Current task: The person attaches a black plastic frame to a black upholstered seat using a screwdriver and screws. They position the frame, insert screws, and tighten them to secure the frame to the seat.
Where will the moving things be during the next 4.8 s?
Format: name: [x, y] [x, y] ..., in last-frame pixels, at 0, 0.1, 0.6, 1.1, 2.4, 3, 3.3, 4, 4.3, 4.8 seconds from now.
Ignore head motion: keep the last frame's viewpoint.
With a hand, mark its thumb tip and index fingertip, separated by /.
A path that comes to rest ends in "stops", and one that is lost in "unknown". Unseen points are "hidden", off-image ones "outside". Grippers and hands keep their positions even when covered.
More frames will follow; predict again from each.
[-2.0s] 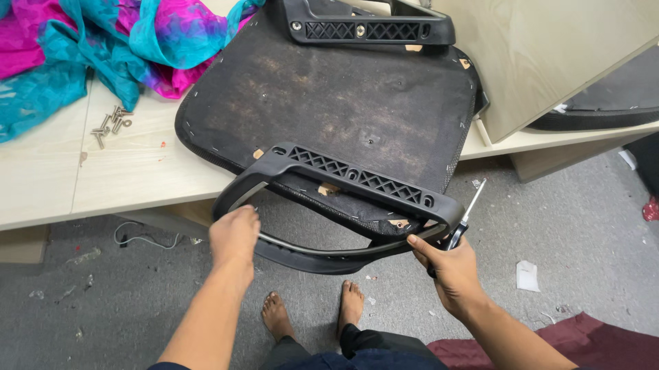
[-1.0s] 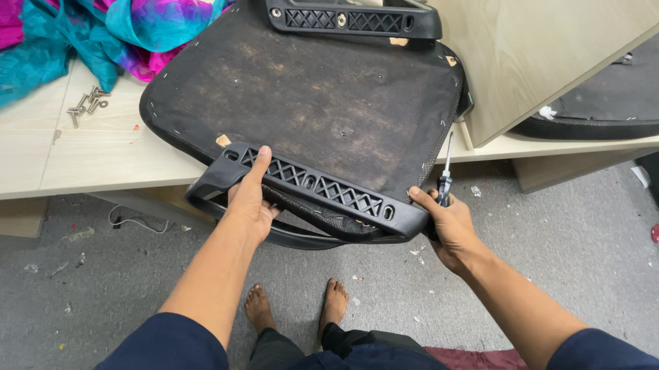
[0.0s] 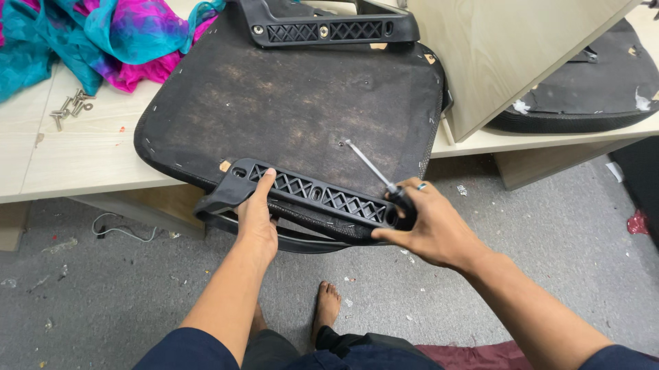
black plastic armrest frame: [314, 198] [312, 199] [296, 199] [298, 203] [300, 206] [295, 208] stops
black-handled screwdriver: [391, 188] [373, 197] [360, 195] [363, 201] [381, 193] [375, 191] [384, 196] [399, 199] [399, 200] [395, 204]
left hand: [271, 175]/[259, 178] [273, 175]/[266, 172] [266, 181]/[253, 173] [279, 173]/[232, 181] [278, 176]/[270, 178] [278, 177]/[251, 183] [277, 176]/[238, 186] [280, 176]/[241, 189] [278, 177]/[248, 189] [277, 179]/[232, 195]
right hand: [377, 239]/[389, 202] [372, 245]/[387, 211] [355, 243]/[368, 211] [354, 243]/[382, 232] [360, 241]/[373, 220] [362, 243]/[379, 223] [367, 247]/[383, 225] [379, 249]/[387, 225] [380, 250]/[388, 224] [378, 249]/[408, 237]

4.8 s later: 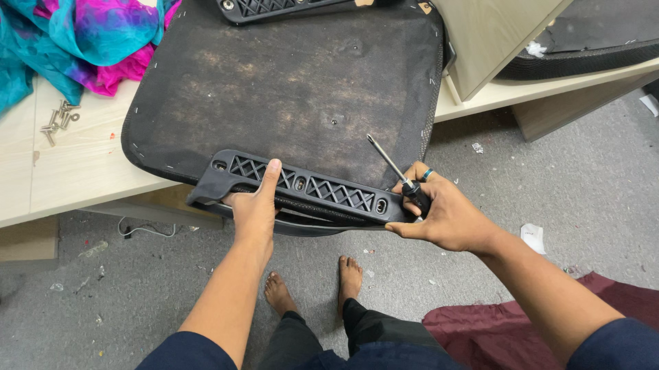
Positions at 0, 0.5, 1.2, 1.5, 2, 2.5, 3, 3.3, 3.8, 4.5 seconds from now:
black plastic armrest frame: [299, 190] [309, 187] [327, 189] [324, 197] stops
black-handled screwdriver: [404, 180] [415, 166] [356, 136] [287, 119] [188, 104] [112, 94] [74, 84] [78, 82] [86, 80] [103, 87]
silver screw: [49, 138] [49, 138] [49, 138] [49, 138] [49, 138] [49, 138] [49, 138] [51, 129] [54, 134] [70, 133]
left hand: [276, 166]/[234, 186] [284, 172]/[249, 186] [196, 177]/[221, 214] [120, 166]/[143, 183] [97, 158]/[104, 160] [69, 154]/[74, 153] [56, 141]/[48, 139] [62, 130]/[49, 131] [60, 134]/[59, 138] [79, 126]/[86, 128]
right hand: [388, 229]/[420, 215] [399, 207]/[432, 209] [349, 167]/[382, 171] [285, 151]/[317, 157] [192, 137]/[217, 144] [115, 125]/[149, 129] [77, 113]/[108, 118] [79, 111]/[110, 116] [87, 109]/[118, 115] [106, 120]/[141, 120]

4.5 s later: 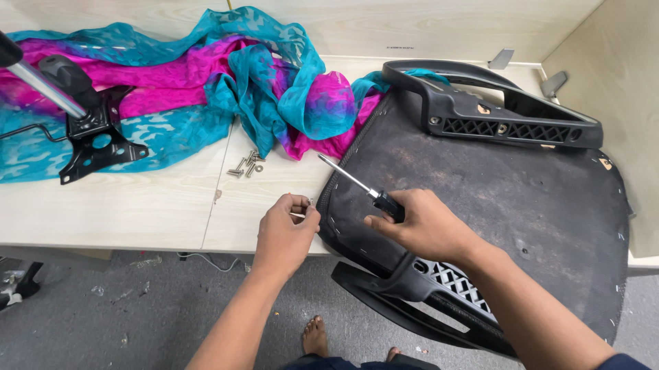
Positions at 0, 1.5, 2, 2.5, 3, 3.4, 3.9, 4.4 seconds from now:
black-handled screwdriver: [373, 193] [532, 294] [534, 315] [514, 308] [501, 297] [510, 297] stops
silver screw: [302, 213] [424, 272] [440, 281] [432, 277] stops
left hand: [315, 209]/[310, 208] [428, 281]/[425, 268] [442, 283]/[440, 272] [434, 282]/[429, 271] [435, 285]/[430, 273] [434, 288]/[422, 278] [433, 282]/[421, 277] [431, 279]/[419, 274]
right hand: [368, 222]/[401, 231] [557, 317]/[546, 295] [562, 338]/[541, 303] [540, 328]/[522, 294] [521, 313]/[506, 287] [533, 310]/[517, 287] stops

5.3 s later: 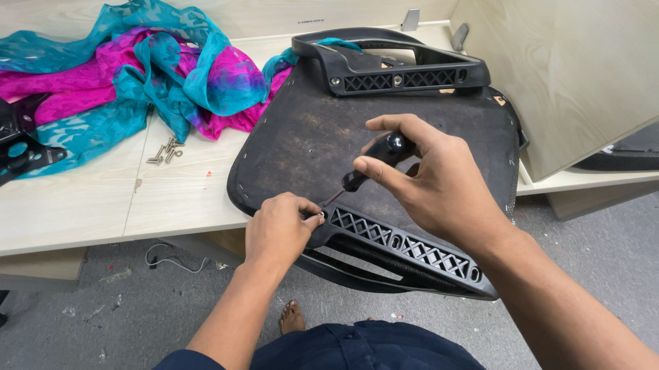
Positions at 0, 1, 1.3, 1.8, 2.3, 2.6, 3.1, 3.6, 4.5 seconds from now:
black plastic armrest frame: [392, 249] [387, 246] [384, 247] [371, 249] [356, 245] [353, 252] [369, 247] stops
black-handled screwdriver: [358, 177] [343, 176] [338, 177] [320, 176] [319, 174] [316, 175] [318, 169] [325, 172] [325, 160]
left hand: [322, 220]/[318, 215] [319, 218]/[315, 205] [317, 218]/[315, 212] [315, 217]/[312, 214] [317, 218]/[314, 208] [322, 220]/[314, 209] [318, 213]/[316, 204] [330, 219]/[316, 198] [331, 220]/[314, 203]
right hand: [360, 167]/[369, 127] [341, 160]/[348, 129] [332, 159]/[341, 128] [304, 165]/[300, 134] [299, 160]/[290, 126] [306, 174]/[291, 130] [305, 172]/[288, 130] [313, 165]/[305, 137] [311, 167]/[300, 128]

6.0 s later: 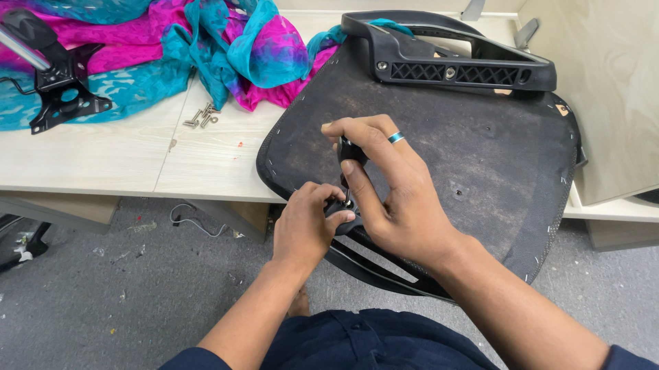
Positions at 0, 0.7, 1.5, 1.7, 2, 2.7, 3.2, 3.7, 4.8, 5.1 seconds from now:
black plastic armrest frame: [386, 255] [397, 247] [388, 250] [389, 246] [392, 244] [391, 242] [390, 242] [391, 243] [386, 249] [386, 247]
black-handled screwdriver: [349, 164] [361, 171] [351, 167] [355, 168] [355, 173] [354, 173] stops
right hand: [348, 162]/[328, 129] [355, 165]/[345, 133] [343, 173]/[330, 140] [345, 170]/[335, 134] [359, 163]/[344, 128] [347, 174]/[339, 140] [343, 172]/[338, 137] [342, 178]/[336, 141] [347, 186]/[332, 149] [345, 184]/[338, 142]

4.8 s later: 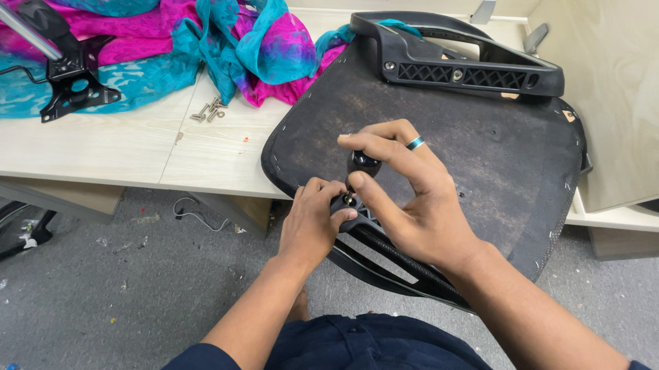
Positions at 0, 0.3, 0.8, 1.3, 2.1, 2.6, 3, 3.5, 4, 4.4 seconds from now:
black plastic armrest frame: [389, 247] [390, 245] [389, 244] [397, 241] [398, 247] [405, 255] [395, 246] [391, 242] [384, 243] [382, 243]
black-handled screwdriver: [360, 169] [359, 165] [363, 165] [368, 168] [360, 179] [361, 179] [350, 181] [348, 175] [340, 176] [339, 175]
silver screw: [349, 200] [350, 200] [349, 201] [350, 202] [335, 208] [323, 208] stops
left hand: [356, 215]/[349, 194] [357, 215]/[346, 192] [357, 215]/[349, 193] [357, 215]/[346, 193] [353, 220]/[339, 201] [349, 221]/[336, 202] [349, 221]/[336, 202] [346, 240]/[337, 191] [346, 244]/[336, 202] [347, 245]/[332, 202]
right hand: [355, 180]/[342, 142] [353, 179]/[348, 136] [351, 171]/[345, 131] [359, 173]/[356, 136] [358, 173]/[355, 144] [370, 171]/[369, 136] [349, 181]/[345, 144] [350, 169]/[342, 136] [351, 181]/[334, 137] [349, 181]/[331, 136]

